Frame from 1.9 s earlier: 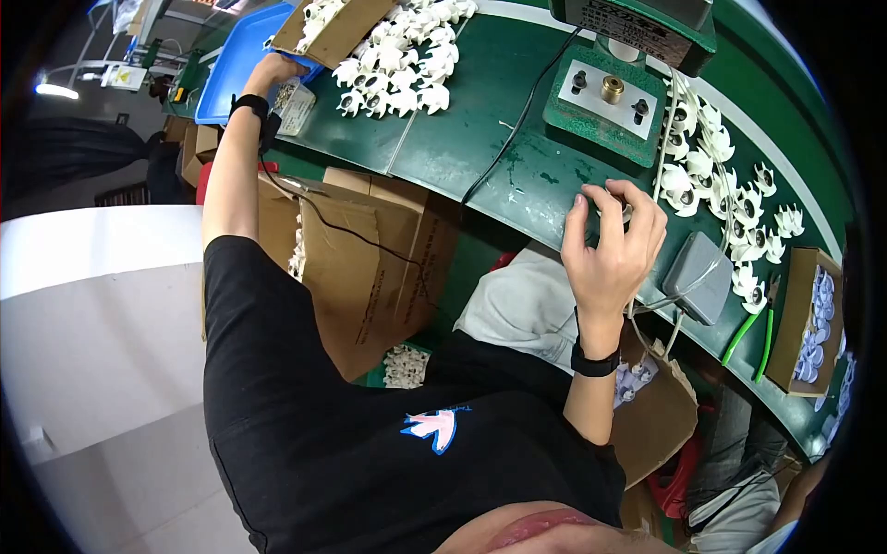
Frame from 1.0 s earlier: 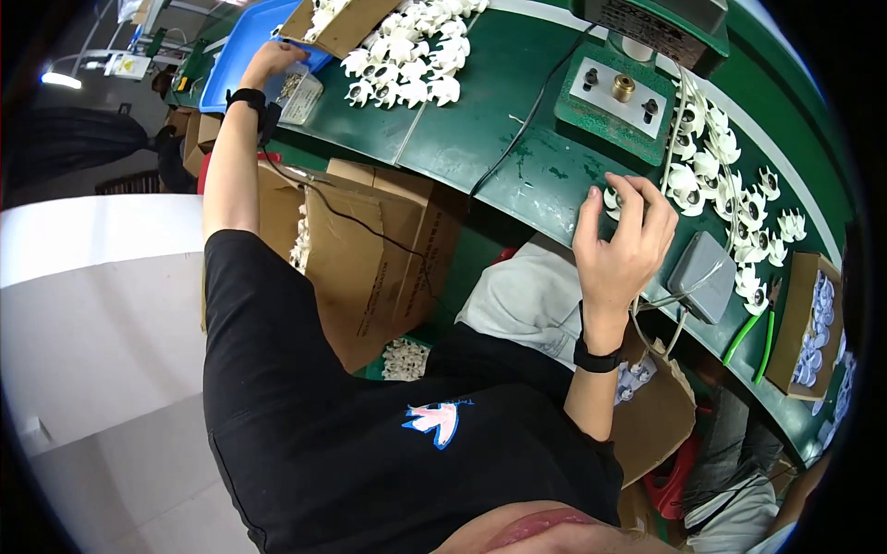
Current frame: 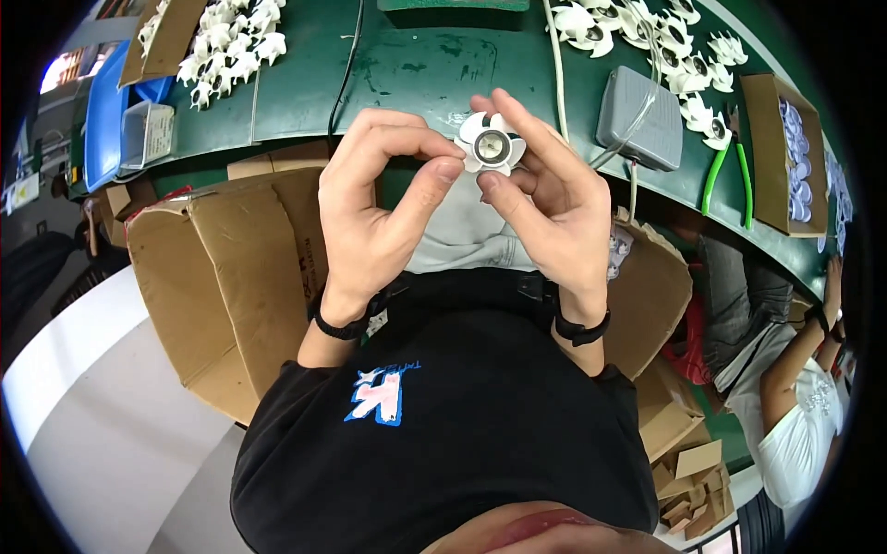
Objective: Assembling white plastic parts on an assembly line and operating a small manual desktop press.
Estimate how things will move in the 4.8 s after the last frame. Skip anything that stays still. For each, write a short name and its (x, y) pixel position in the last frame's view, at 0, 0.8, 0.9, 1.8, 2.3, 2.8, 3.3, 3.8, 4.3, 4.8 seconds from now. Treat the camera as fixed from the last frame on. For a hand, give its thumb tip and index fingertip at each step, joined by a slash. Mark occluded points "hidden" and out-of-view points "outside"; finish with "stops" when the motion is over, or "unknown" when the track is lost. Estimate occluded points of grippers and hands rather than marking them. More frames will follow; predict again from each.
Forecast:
white plastic fan impeller: (491, 144) (469, 150) (462, 148) (461, 148) (474, 149) (472, 147) (470, 145) (474, 147) (481, 148) (294, 68)
left hand: (458, 165)/(446, 149) (457, 172)/(443, 157) (456, 171)/(442, 156) (450, 164)/(434, 108) (443, 170)/(440, 149) (438, 166)/(438, 142) (443, 163)/(440, 137) (437, 162)/(436, 140) (441, 166)/(437, 105) (316, 100)/(284, 21)
right hand: (482, 179)/(496, 98) (471, 176)/(477, 121) (469, 174)/(474, 119) (458, 178)/(466, 104) (468, 182)/(476, 109) (471, 168)/(467, 115) (463, 163)/(460, 118) (466, 187)/(474, 116) (482, 187)/(482, 110) (581, 177)/(607, 135)

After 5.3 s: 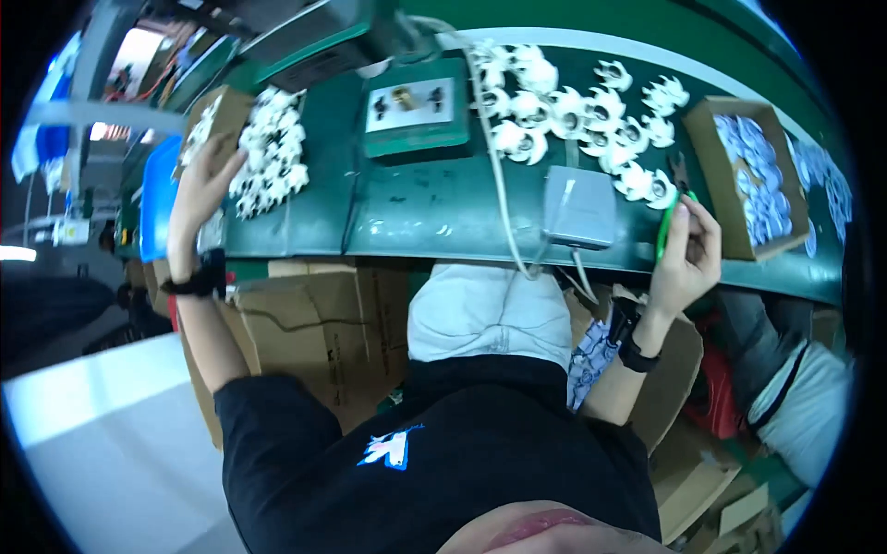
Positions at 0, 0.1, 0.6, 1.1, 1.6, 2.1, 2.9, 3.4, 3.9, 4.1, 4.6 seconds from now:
bunch of white fan impellers: hidden hidden (652, 149) (652, 149) (623, 148) (703, 329) (538, 288) (508, 290) (534, 284) (529, 278) (517, 270)
left hand: (239, 155)/(230, 134) (314, 210)/(320, 162) (621, 175)/(646, 99) (594, 173)/(612, 88) (581, 141)/(606, 108) (622, 271)/(676, 227) (509, 277)/(526, 239) (496, 217)/(506, 192) (506, 277)/(525, 265) (506, 302)/(514, 270) (518, 327)/(505, 272)
right hand: (680, 207)/(684, 197) (676, 207)/(680, 199) (657, 198)/(660, 194) (653, 199)/(660, 190) (656, 198)/(659, 193) (687, 267)/(673, 184) (599, 234)/(554, 190) (590, 246)/(537, 210) (581, 237)/(521, 197) (583, 242)/(524, 198) (581, 234)/(527, 188)

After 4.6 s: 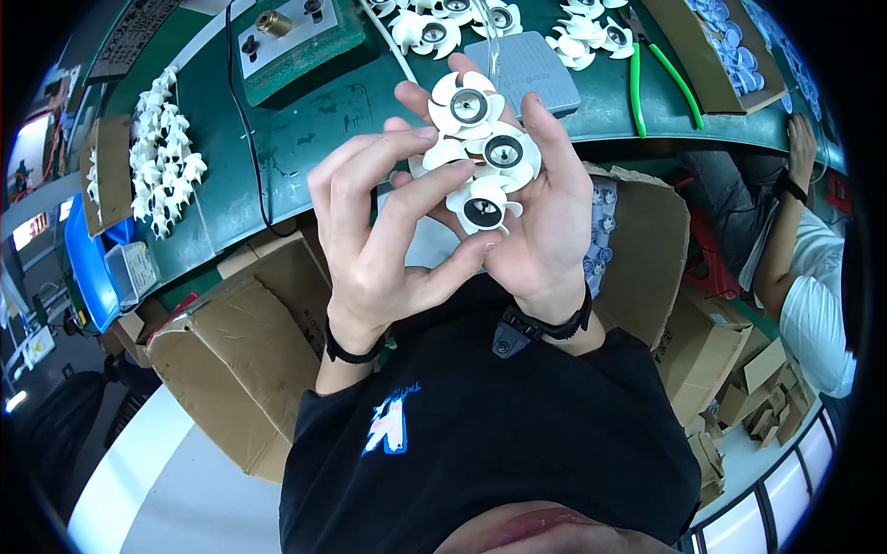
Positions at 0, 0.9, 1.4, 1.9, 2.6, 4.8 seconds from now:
bunch of white fan impellers: (478, 152) (321, 221) (114, 245) hidden hidden hidden
bunch of white fan impellers: hidden hidden hidden hidden outside (315, 170)
left hand: (495, 235)/(458, 173) (255, 222)/(318, 140) (85, 266)/(88, 241) (71, 226)/(61, 213) outside (286, 204)/(300, 119)
right hand: (539, 103)/(452, 66) (290, 286)/(272, 197) (503, 182)/(477, 140) (652, 83)/(651, 64) (535, 33)/(546, 8) (414, 183)/(420, 104)

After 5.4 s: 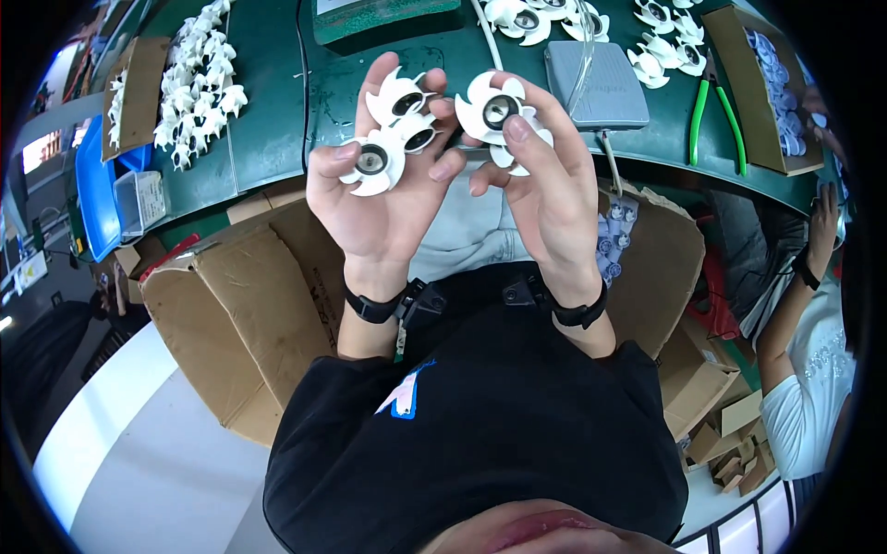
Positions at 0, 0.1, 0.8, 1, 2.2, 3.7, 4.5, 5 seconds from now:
bunch of white fan impellers: (391, 132) (372, 132) (342, 123) (351, 126) (347, 198) (207, 162) hidden hidden
bunch of white fan impellers: (502, 119) (490, 115) (495, 144) (486, 165) (457, 125) hidden hidden hidden
white plastic fan impeller: hidden hidden hidden hidden hidden (429, 61) (425, 63) (395, 79)
left hand: (333, 158)/(386, 60) (310, 158)/(362, 58) (269, 160)/(304, 58) (279, 165)/(318, 60) (316, 176)/(373, 113) (165, 161)/(166, 151) (365, 65)/(337, 32) (436, 76)/(402, 63)
right hand: (507, 127)/(483, 82) (508, 129)/(486, 78) (520, 121)/(467, 75) (444, 160)/(437, 106) (441, 125)/(432, 90) (409, 130)/(380, 90) (532, 44)/(539, 22) (537, 40)/(537, 23)

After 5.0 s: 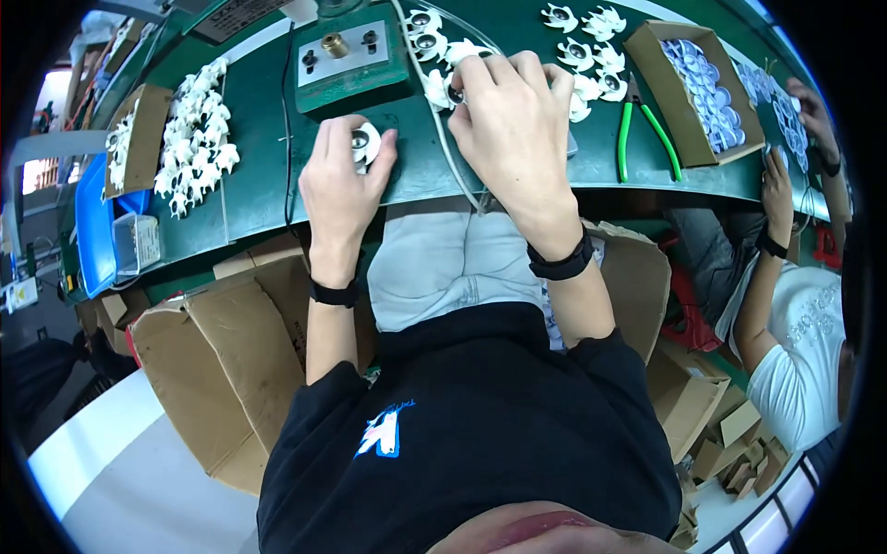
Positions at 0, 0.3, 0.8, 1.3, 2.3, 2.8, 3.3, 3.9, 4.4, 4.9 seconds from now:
white plastic fan impeller: (327, 134) (324, 131) (360, 135) (359, 147) (344, 158) (390, 151) (442, 135) hidden hidden hidden
white plastic fan impeller: (362, 143) (336, 175) (389, 152) (381, 183) (346, 193) (388, 188) (441, 169) (399, 177) (381, 189) hidden
white plastic fan impeller: (446, 90) (463, 76) (407, 193) (419, 195) (384, 184) (427, 187) (478, 178) (434, 183) (417, 193) hidden
white plastic fan impeller: hidden hidden hidden hidden (608, 76) (612, 65) (605, 69) (431, 140) (410, 156) hidden
white plastic fan impeller: (559, 17) (559, 17) (559, 17) (559, 17) (559, 17) (559, 17) (559, 17) (550, 19) (545, 21) (420, 180)
left hand: (395, 139)/(368, 129) (291, 127)/(333, 112) (329, 127)/(370, 114) (327, 140)/(369, 138) (318, 168)/(344, 135) (359, 153)/(398, 125) (425, 125)/(460, 104) (379, 138)/(404, 108) (364, 157)/(384, 127) (380, 136)/(409, 102)
right hand: (475, 100)/(472, 84) (478, 102)/(479, 69) (425, 216)/(413, 175) (407, 215)/(394, 165) (592, 77)/(581, 47) (602, 76)/(611, 57) (576, 68)/(569, 39) (556, 46)/(531, 8) (551, 38)/(543, 11) (453, 203)/(409, 150)

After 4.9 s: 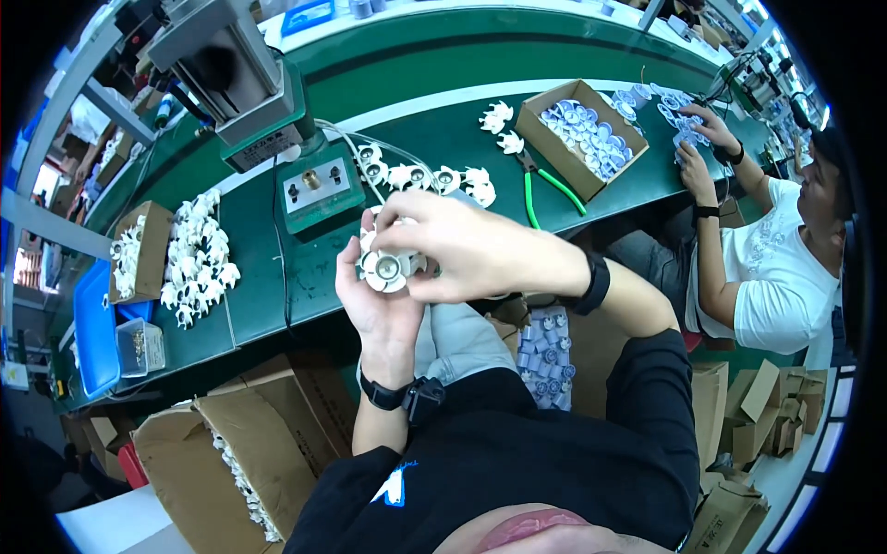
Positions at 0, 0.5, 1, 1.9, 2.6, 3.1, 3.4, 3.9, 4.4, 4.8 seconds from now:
white plastic fan impeller: (387, 266) (314, 272) hidden hidden hidden hidden hidden hidden hidden hidden
white plastic fan impeller: (380, 218) (380, 218) (380, 218) (380, 218) (377, 244) (373, 253) (358, 246) (364, 237) stops
white plastic fan impeller: hidden hidden hidden (474, 176) (474, 176) (509, 181) (503, 223) (448, 246) (342, 254) (337, 266)
white plastic fan impeller: hidden hidden hidden (480, 192) (480, 192) (509, 213) (528, 228) (477, 268) (415, 267) (365, 246)
left hand: (352, 243)/(369, 215) (275, 257)/(293, 221) (79, 368)/(83, 343) (107, 300)/(120, 284) (371, 263)/(370, 233) (391, 262)/(369, 241) (376, 256)/(359, 230) (447, 281)/(439, 231) (376, 268)/(344, 243) (355, 270)/(324, 244)
right hand: (413, 276)/(376, 243) (389, 269)/(343, 242) (526, 176)/(525, 170) (522, 184)/(524, 184) (498, 192)/(489, 178) (503, 187)/(490, 168) (550, 204)/(512, 190) (483, 242)/(443, 223) (411, 253)/(401, 235) (434, 194)/(442, 163)

